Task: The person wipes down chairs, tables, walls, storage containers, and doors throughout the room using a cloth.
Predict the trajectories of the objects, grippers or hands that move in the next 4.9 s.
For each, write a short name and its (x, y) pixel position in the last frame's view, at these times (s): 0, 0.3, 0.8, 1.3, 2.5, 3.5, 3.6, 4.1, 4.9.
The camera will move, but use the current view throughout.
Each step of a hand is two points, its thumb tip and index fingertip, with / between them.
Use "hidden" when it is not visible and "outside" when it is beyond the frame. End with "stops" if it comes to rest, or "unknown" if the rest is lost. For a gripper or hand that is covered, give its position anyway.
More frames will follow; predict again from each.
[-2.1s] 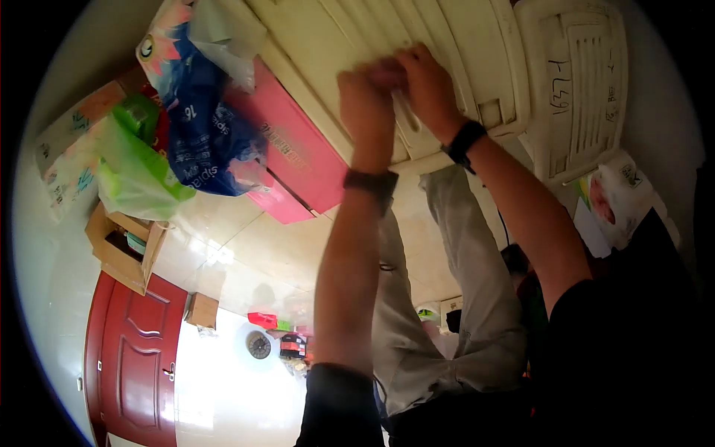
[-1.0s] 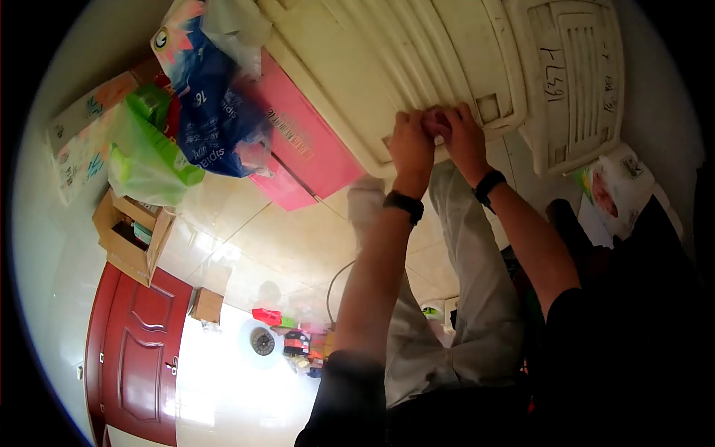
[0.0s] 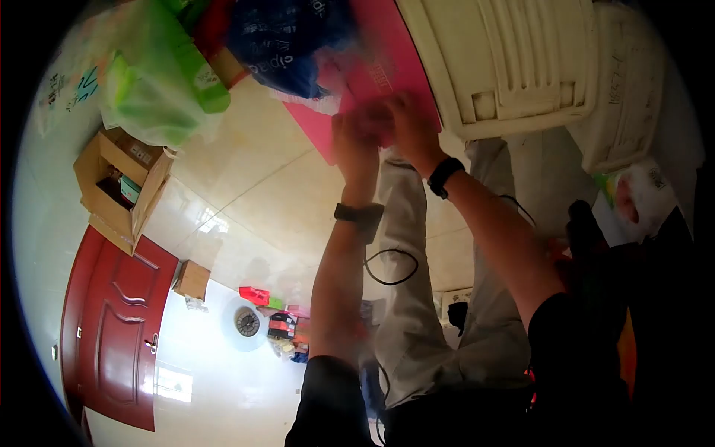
pink cleaning cloth: (378, 118) (401, 70) (416, 147) (354, 142) outside hidden hidden hidden hidden
left hand: (367, 123)/(362, 112) (389, 77)/(386, 68) (408, 152)/(403, 144) (348, 145)/(345, 140) outside unknown
right hand: (380, 115)/(375, 105) (415, 72)/(414, 65) (416, 146)/(415, 135) (354, 146)/(353, 136) outside unknown

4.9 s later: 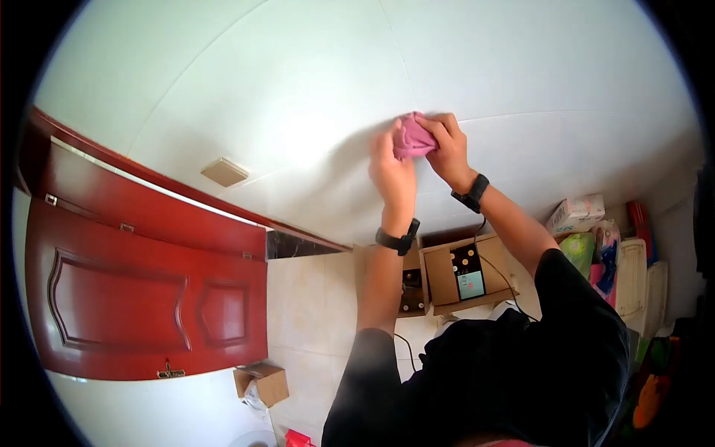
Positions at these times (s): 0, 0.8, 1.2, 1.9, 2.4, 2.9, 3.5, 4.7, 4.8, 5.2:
pink cleaning cloth: (413, 136) (418, 164) (389, 209) (280, 345) (213, 350) (171, 337) (138, 326) (131, 322) (124, 320) (132, 308)
left hand: (406, 143)/(402, 123) (409, 171)/(407, 155) (382, 219)/(378, 212) (280, 348)/(284, 347) (215, 352)/(213, 351) (174, 340)/(171, 341) (143, 331)/(137, 329) (130, 326)/(127, 324) (123, 324)/(120, 322) (131, 312)/(129, 311)
right hand: (428, 138)/(421, 118) (427, 160)/(421, 148) (397, 207)/(390, 203) (287, 345)/(277, 341) (214, 349)/(208, 347) (173, 334)/(167, 335) (139, 322)/(132, 325) (135, 317)/(128, 318) (127, 315)/(120, 316) (136, 304)/(128, 305)

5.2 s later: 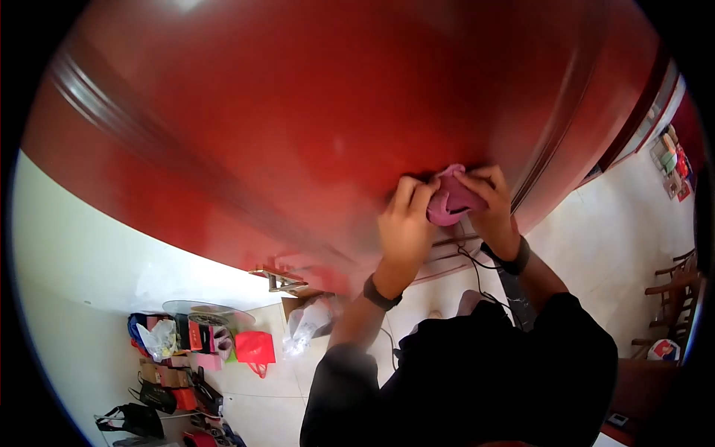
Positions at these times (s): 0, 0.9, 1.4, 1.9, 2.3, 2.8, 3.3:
pink cleaning cloth: (452, 197) (563, 132) (528, 199) (590, 154) (562, 189) (540, 184) (503, 228)
left hand: (435, 193)/(434, 183) (547, 140)/(556, 115) (514, 208)/(514, 191) (579, 159)/(585, 140) (554, 189)/(556, 180) (528, 191)/(532, 170) (499, 230)/(497, 223)
right hand: (462, 197)/(455, 172) (564, 137)/(573, 110) (538, 194)/(534, 178) (588, 163)/(595, 138) (565, 189)/(566, 175) (545, 188)/(547, 166) (511, 226)/(504, 217)

